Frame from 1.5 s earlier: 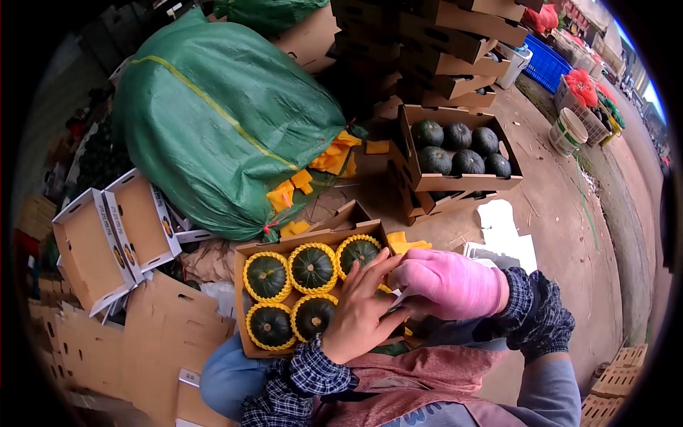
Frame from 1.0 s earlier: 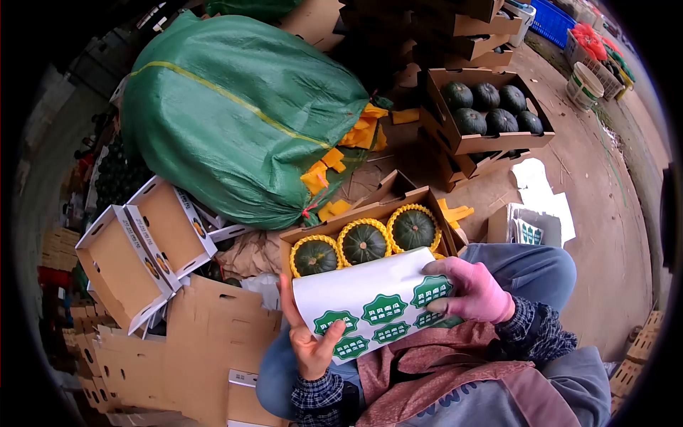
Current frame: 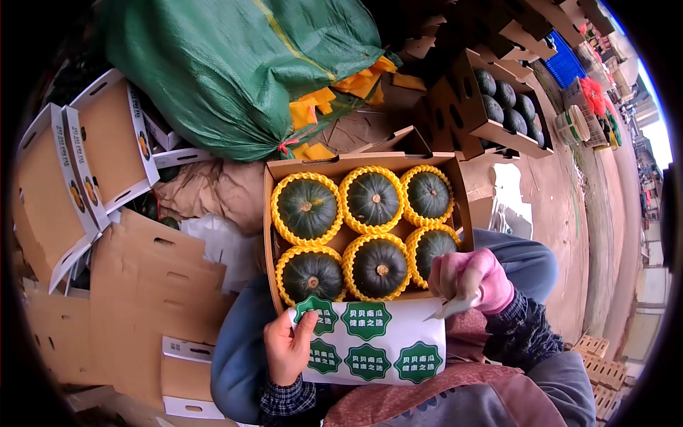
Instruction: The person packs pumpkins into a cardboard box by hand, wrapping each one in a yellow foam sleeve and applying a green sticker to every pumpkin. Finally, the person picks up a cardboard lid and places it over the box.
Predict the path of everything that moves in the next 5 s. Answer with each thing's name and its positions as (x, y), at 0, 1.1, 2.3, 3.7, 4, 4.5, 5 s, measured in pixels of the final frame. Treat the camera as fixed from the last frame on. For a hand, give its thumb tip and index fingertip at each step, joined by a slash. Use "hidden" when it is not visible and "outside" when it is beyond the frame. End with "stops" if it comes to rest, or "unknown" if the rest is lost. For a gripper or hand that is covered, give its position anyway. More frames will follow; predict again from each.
white sticker backing sheet: (374, 342) (341, 350) (343, 334) (431, 357) (397, 331) (396, 337) (419, 342)
green sticker: (454, 307) hidden (383, 270) stops
green sticker: (317, 315) (311, 281) (318, 282) stops
green sticker: (366, 319) (357, 333) (339, 258) (307, 206) stops
green sticker: (418, 363) (380, 359) (389, 344) (472, 317) (462, 251) (375, 194) (378, 196)
green sticker: (367, 362) (349, 359) (344, 352) (422, 330) (372, 297) (393, 314) (416, 313)
green sticker: (322, 358) (301, 356) (303, 355) (397, 360) (343, 315) (352, 318) (385, 329)
left hand: (314, 308)/(315, 309) (315, 347)/(311, 331) (286, 307)/(293, 309) (361, 335)/(358, 326) (332, 296)/(333, 304) (354, 308)/(342, 297) (381, 315)/(367, 317)
right hand: (450, 308)/(442, 286) (317, 275)/(318, 242) (352, 254)/(339, 227) (492, 319)/(485, 308) (473, 254)/(461, 232) (380, 194)/(403, 156) (441, 316)/(434, 303)

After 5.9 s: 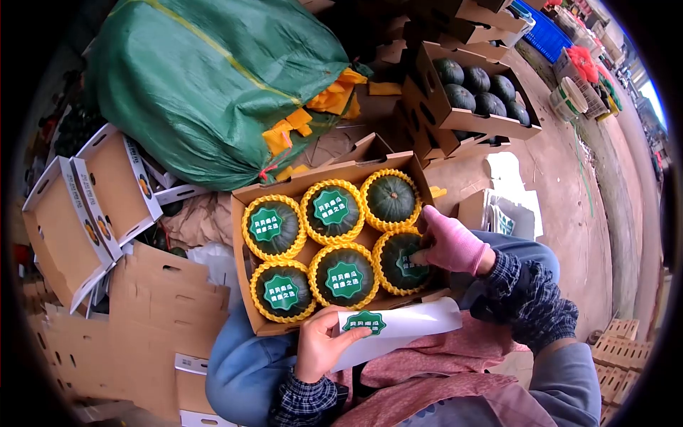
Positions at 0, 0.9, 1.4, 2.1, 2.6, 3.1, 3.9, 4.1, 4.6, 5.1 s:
white sticker backing sheet: (397, 328) (365, 351) (388, 329) (394, 322) (370, 343) hidden hidden hidden hidden hidden
green sticker: (364, 323) (358, 335) (395, 215) (395, 204) (395, 198) (395, 198) (395, 198) (395, 198) (395, 198) hidden
white printed box lid: (195, 393) (195, 393) (195, 393) (195, 393) (195, 393) (195, 393) (202, 393) (177, 399) (125, 258) (358, 236)
left hand: (367, 328)/(360, 316) (364, 352)/(363, 323) (355, 322)/(352, 319) (380, 329)/(365, 324) (329, 339)/(317, 334) (315, 246)/(280, 207) (212, 358)/(207, 353) (171, 394)/(158, 392) (96, 390)/(96, 342) (226, 181)/(256, 181)
right hand: (416, 256)/(422, 226) (377, 337)/(364, 320) (399, 211)/(412, 187) (389, 205)/(383, 182) (342, 304)/(338, 264) (501, 128)/(494, 109) (528, 157)/(523, 123) (534, 168)/(526, 124) (452, 232)/(379, 119) (472, 252)/(437, 252)

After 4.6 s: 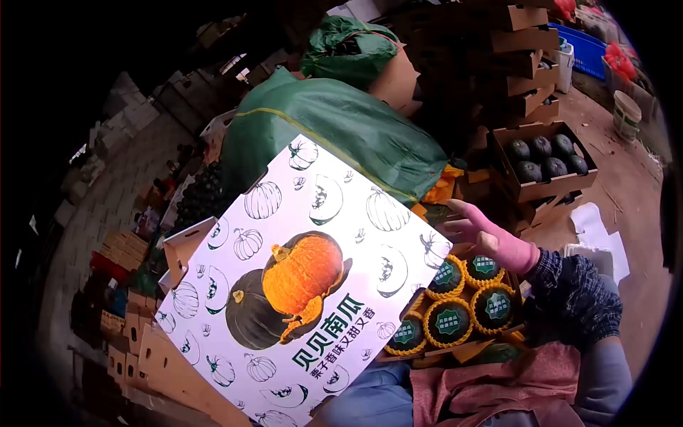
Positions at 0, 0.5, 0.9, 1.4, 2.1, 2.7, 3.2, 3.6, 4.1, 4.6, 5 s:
cardboard box of sleeved pumpkins: (459, 301) (459, 301) (445, 294) (441, 297) (441, 285) outside outside outside outside outside outside
white printed box lid: (299, 283) (466, 284) (462, 285) (454, 281) (424, 297) outside hidden outside outside outside outside
left hand: (236, 349)/(257, 323) (370, 250)/(389, 253) (374, 240)/(389, 246) (367, 250)/(382, 255) (378, 306)/(395, 305) outside unknown
right hand: (474, 244)/(451, 206) (531, 283)/(512, 292) (523, 297)/(508, 322) (515, 301)/(505, 315) (516, 279)/(510, 281) (357, 322)/(339, 290) (315, 356)/(280, 311) (453, 137)/(442, 139) (457, 200)/(446, 195) (459, 353)/(468, 342) (454, 352)/(448, 337)

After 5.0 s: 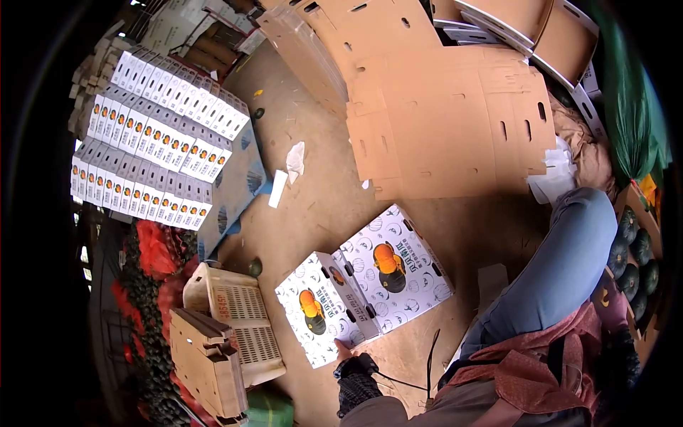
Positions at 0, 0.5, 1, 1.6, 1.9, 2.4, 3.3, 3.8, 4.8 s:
left hand: (331, 333)/(331, 335) (322, 305)/(300, 309) (311, 316)/(292, 320) (357, 305)/(334, 324) (369, 320)/(351, 337) (368, 283)/(349, 285) (651, 288)/(658, 278) (636, 301)/(637, 305) (623, 315)/(627, 307)
right hand: (596, 296)/(606, 283) (599, 299)/(602, 288) (516, 156)/(513, 144) (564, 196)/(564, 184) (601, 243)/(603, 231) (632, 312)/(637, 297) unknown

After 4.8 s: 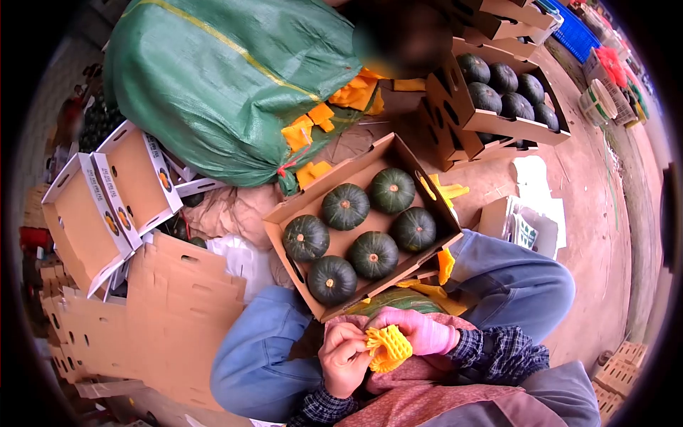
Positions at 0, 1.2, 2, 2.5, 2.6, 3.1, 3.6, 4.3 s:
yellow foam sleeve: (388, 348) (354, 221) (369, 247) (364, 248) (364, 248) (349, 223) (350, 207) (350, 207)
dark green pumpkin: (346, 206) (354, 228) (369, 247) (365, 248) (365, 248) (349, 221) (350, 207) (350, 207)
left hand: (374, 344)/(363, 346) (335, 196)/(328, 199) (333, 218)/(328, 218) (365, 272)/(349, 225) (366, 275)/(348, 225) (344, 250)/(338, 188) (353, 285)/(332, 248) (334, 279)/(321, 251)
right hand: (377, 351)/(363, 326) (365, 202)/(364, 202) (390, 209)/(403, 206) (391, 241)/(377, 216) (392, 241)/(378, 216) (377, 209)/(369, 193) (374, 266)/(368, 235) (444, 262)/(452, 258)

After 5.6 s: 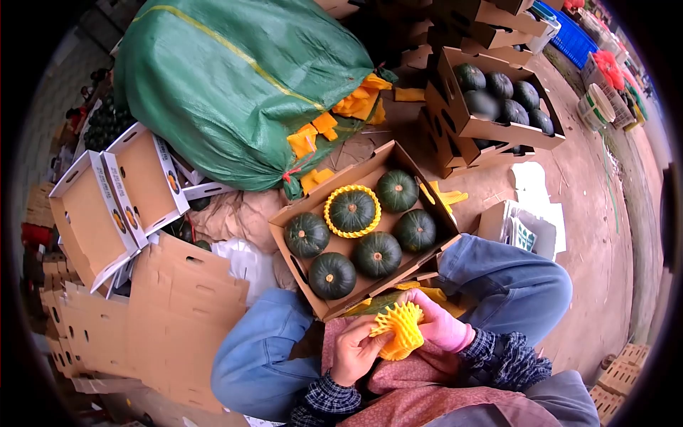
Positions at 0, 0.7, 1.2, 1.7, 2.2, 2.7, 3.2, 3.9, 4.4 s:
yellow foam sleeve: (398, 330) (356, 300) (341, 281) (380, 238) (376, 242) (397, 241) (467, 224) (364, 253) (375, 254)
dark green pumpkin: (332, 275) (332, 275) (356, 261) (380, 246) (376, 240) (398, 239) (462, 225) (366, 254) (375, 253)
dark green pumpkin: (377, 254) (377, 254) (377, 254) hidden hidden hidden (360, 253) (331, 273) (328, 281)
left hand: (390, 333)/(387, 324) (332, 294)/(335, 297) (323, 254)/(324, 260) (346, 223)/(349, 225) (348, 237)/(338, 222) (412, 280)/(372, 212) (383, 267)/(382, 253) (349, 282)/(334, 256) (372, 309)/(369, 309)
right hand: (399, 330)/(393, 322) (373, 272)/(364, 281) (351, 260)/(351, 261) (395, 211)/(395, 210) (401, 221)/(405, 210) (403, 247)/(420, 204) (496, 233)/(460, 199) (372, 276)/(356, 224) (402, 306)/(406, 293)

